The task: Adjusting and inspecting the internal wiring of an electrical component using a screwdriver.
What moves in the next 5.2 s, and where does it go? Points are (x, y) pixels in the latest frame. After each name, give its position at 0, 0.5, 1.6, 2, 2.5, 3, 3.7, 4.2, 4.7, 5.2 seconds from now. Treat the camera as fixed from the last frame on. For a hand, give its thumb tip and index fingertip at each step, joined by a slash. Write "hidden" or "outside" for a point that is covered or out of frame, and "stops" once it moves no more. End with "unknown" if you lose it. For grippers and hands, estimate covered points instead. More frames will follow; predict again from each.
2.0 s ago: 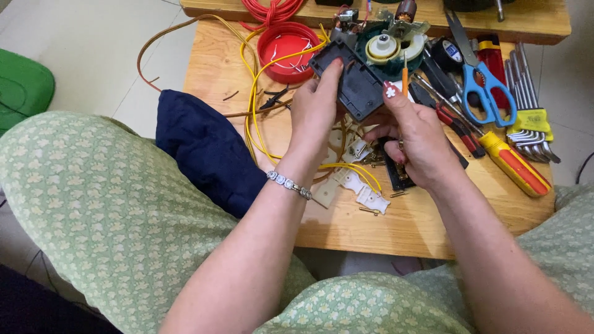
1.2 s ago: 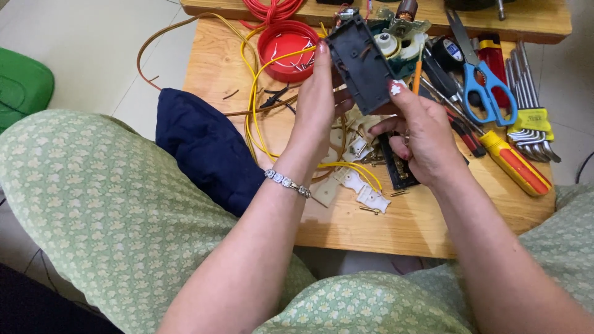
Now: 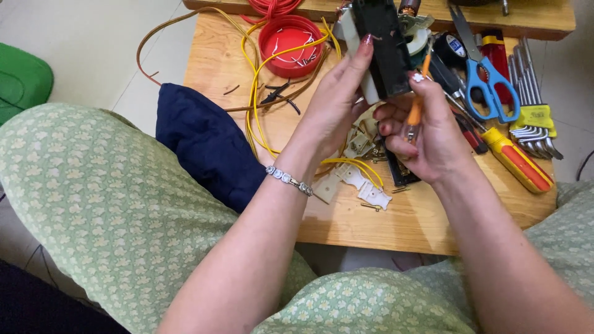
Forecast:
beige three-outlet socket with black back: (379, 48) (399, 91) (394, 85) (404, 86) (377, 56) (341, 50) (357, 62) (358, 64) (362, 67) (367, 79)
small orange tester screwdriver: (420, 95) (458, 64) (448, 76) (462, 78) (438, 85) (391, 102) (375, 111) (375, 112) (374, 114) (379, 116)
left hand: (362, 50)/(388, 53) (405, 103)/(399, 76) (413, 117)/(384, 64) (377, 74)/(388, 106) (358, 62)/(371, 62) (324, 49)/(342, 50) (330, 55)/(354, 65) (331, 58)/(351, 60) (333, 56)/(356, 70) (346, 63)/(365, 77)
right hand: (418, 78)/(391, 92) (429, 62)/(418, 51) (422, 69)/(411, 65) (448, 61)/(429, 65) (419, 93)/(419, 73) (392, 114)/(382, 101) (379, 118)/(371, 113) (380, 122)/(371, 112) (382, 121)/(367, 115) (387, 126)/(375, 119)

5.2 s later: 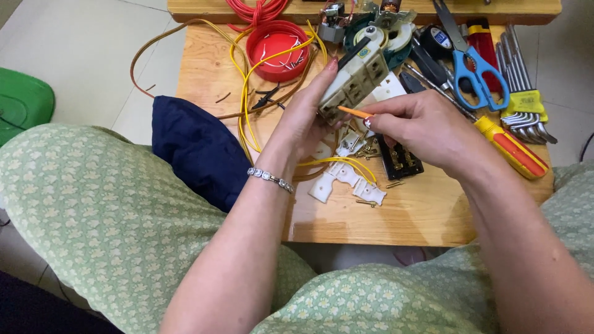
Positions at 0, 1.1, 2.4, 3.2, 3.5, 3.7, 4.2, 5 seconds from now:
beige three-outlet socket with black back: (354, 80) (358, 84) (360, 69) (344, 75) (360, 68) (361, 76) (345, 77) (346, 78)
small orange tester screwdriver: (367, 116) (371, 123) (373, 112) (364, 118) (382, 108) (400, 112) (411, 110) (381, 112)
left hand: (330, 66)/(353, 78) (336, 72)/(356, 96) (337, 61)/(355, 81) (320, 67)/(331, 74) (345, 64)/(358, 84) (354, 81)/(362, 100) (331, 68)/(351, 72) (323, 55)/(346, 78)
right hand: (375, 125)/(363, 119) (374, 131)/(368, 120) (374, 122)/(366, 115) (359, 126)/(358, 117) (377, 121)/(369, 107) (395, 128)/(388, 119) (406, 120)/(400, 120) (377, 122)/(376, 111)

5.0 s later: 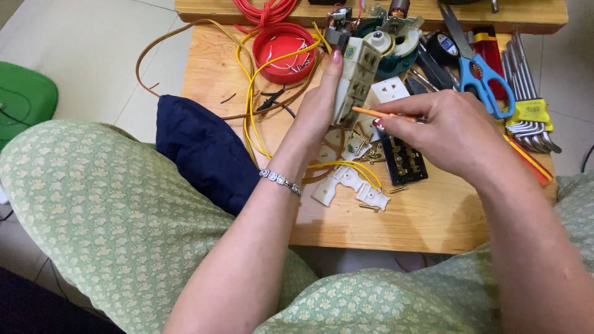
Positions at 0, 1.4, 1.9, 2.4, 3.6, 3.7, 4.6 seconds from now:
beige three-outlet socket with black back: (355, 81) (360, 82) (359, 81) (358, 81) (347, 77) (344, 78) (332, 74)
small orange tester screwdriver: (388, 116) (386, 116) (386, 115) (388, 116) (372, 115) (371, 116) (374, 109)
left hand: (333, 57)/(353, 81) (340, 57)/(357, 87) (336, 57)/(357, 90) (337, 59)/(357, 99) (325, 59)/(348, 94) (324, 59)/(342, 83) (304, 58)/(336, 67)
right hand: (384, 125)/(383, 115) (387, 126)/(387, 116) (388, 124)/(388, 114) (384, 124)/(386, 115) (371, 121)/(372, 116) (369, 122)/(370, 117) (384, 119)/(376, 110)

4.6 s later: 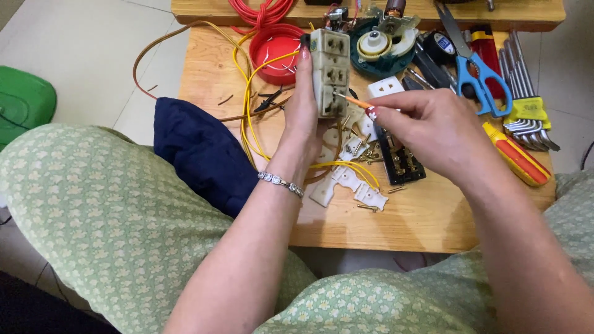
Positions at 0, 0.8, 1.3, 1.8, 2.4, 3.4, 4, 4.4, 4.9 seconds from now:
beige three-outlet socket with black back: (329, 73) (353, 79) (348, 79) (348, 88) (342, 92) (324, 86) (311, 76) (316, 71) (315, 72)
small orange tester screwdriver: (371, 109) (362, 113) (366, 110) (366, 118) (363, 122) (439, 111) (441, 120) stops
left hand: (301, 58)/(334, 66) (338, 62)/(341, 109) (328, 57)/(345, 84) (346, 66)/(343, 89) (338, 69)/(332, 111) (313, 63)/(328, 99) (281, 60)/(324, 57) (287, 50)/(346, 55) (285, 55)/(336, 55)
right hand: (382, 118)/(373, 109) (373, 120)/(365, 126) (372, 118)/(365, 123) (372, 124)/(373, 119) (365, 127)/(367, 131) (451, 126)/(447, 113) (484, 129)/(493, 122) (491, 145)/(495, 134) (488, 150)/(501, 134)

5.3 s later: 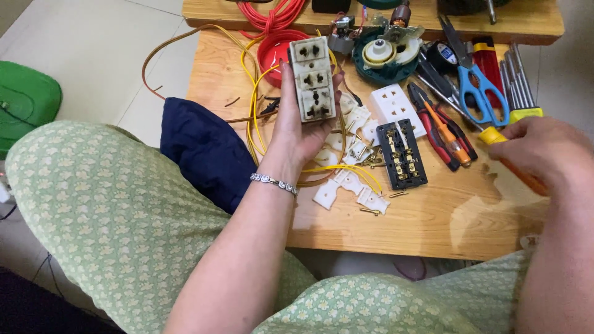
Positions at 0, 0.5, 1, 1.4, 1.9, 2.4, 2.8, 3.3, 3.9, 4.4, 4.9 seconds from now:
beige three-outlet socket with black back: (312, 80) (302, 81) (299, 81) (300, 81) (303, 81) (304, 81) (305, 81) (308, 83) (327, 84) (324, 87) (326, 95)
large yellow and red screwdriver: (493, 139) (493, 135) (460, 145) (451, 150) (444, 148) (441, 145) (441, 144) (442, 146) (437, 141) stops
left hand: (285, 66)/(327, 67) (273, 65)/(308, 60) (271, 67)/(311, 63) (272, 68)/(311, 64) (274, 65)/(310, 57) (278, 67)/(311, 63) (279, 67)/(312, 64) (280, 67)/(315, 65) (309, 62)/(317, 102) (309, 66)/(315, 103) (319, 69)/(326, 104)
right hand: (492, 151)/(508, 147) (498, 153)/(504, 140) (481, 161)/(468, 144) (471, 166)/(455, 151) (464, 162)/(451, 149) (464, 156)/(450, 147) (463, 156)/(450, 146) (463, 157)/(450, 147) (452, 158)/(442, 141) (444, 149)/(437, 134) (446, 155)/(438, 138)

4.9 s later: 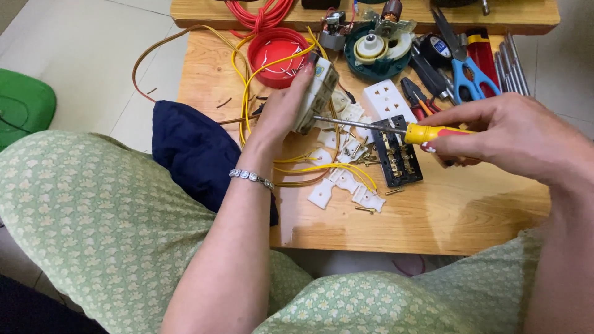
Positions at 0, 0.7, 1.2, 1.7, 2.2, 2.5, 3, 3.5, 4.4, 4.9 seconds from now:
beige three-outlet socket with black back: (316, 93) (291, 81) (274, 79) (265, 79) (262, 76) (267, 79) (271, 81) (285, 73) (296, 96) (303, 89)
large yellow and red screwdriver: (421, 135) (405, 129) (389, 126) (376, 131) (366, 142) (363, 154) (355, 167) (377, 159) (353, 197) (356, 194)
left hand: (307, 67)/(317, 101) (274, 51)/(297, 87) (248, 51)/(283, 78) (234, 58)/(279, 85) (227, 55)/(276, 82) (237, 57)/(282, 87) (245, 60)/(279, 90) (272, 43)/(294, 76) (278, 67)/(296, 101) (275, 65)/(294, 104)
right hand: (438, 151)/(429, 134) (416, 139)/(412, 129) (396, 136)/(392, 124) (382, 142)/(379, 131) (371, 158)/(371, 141) (368, 170)/(369, 155) (358, 183)/(360, 164) (368, 177)/(374, 147) (348, 205)/(345, 226) (347, 199)/(342, 215)

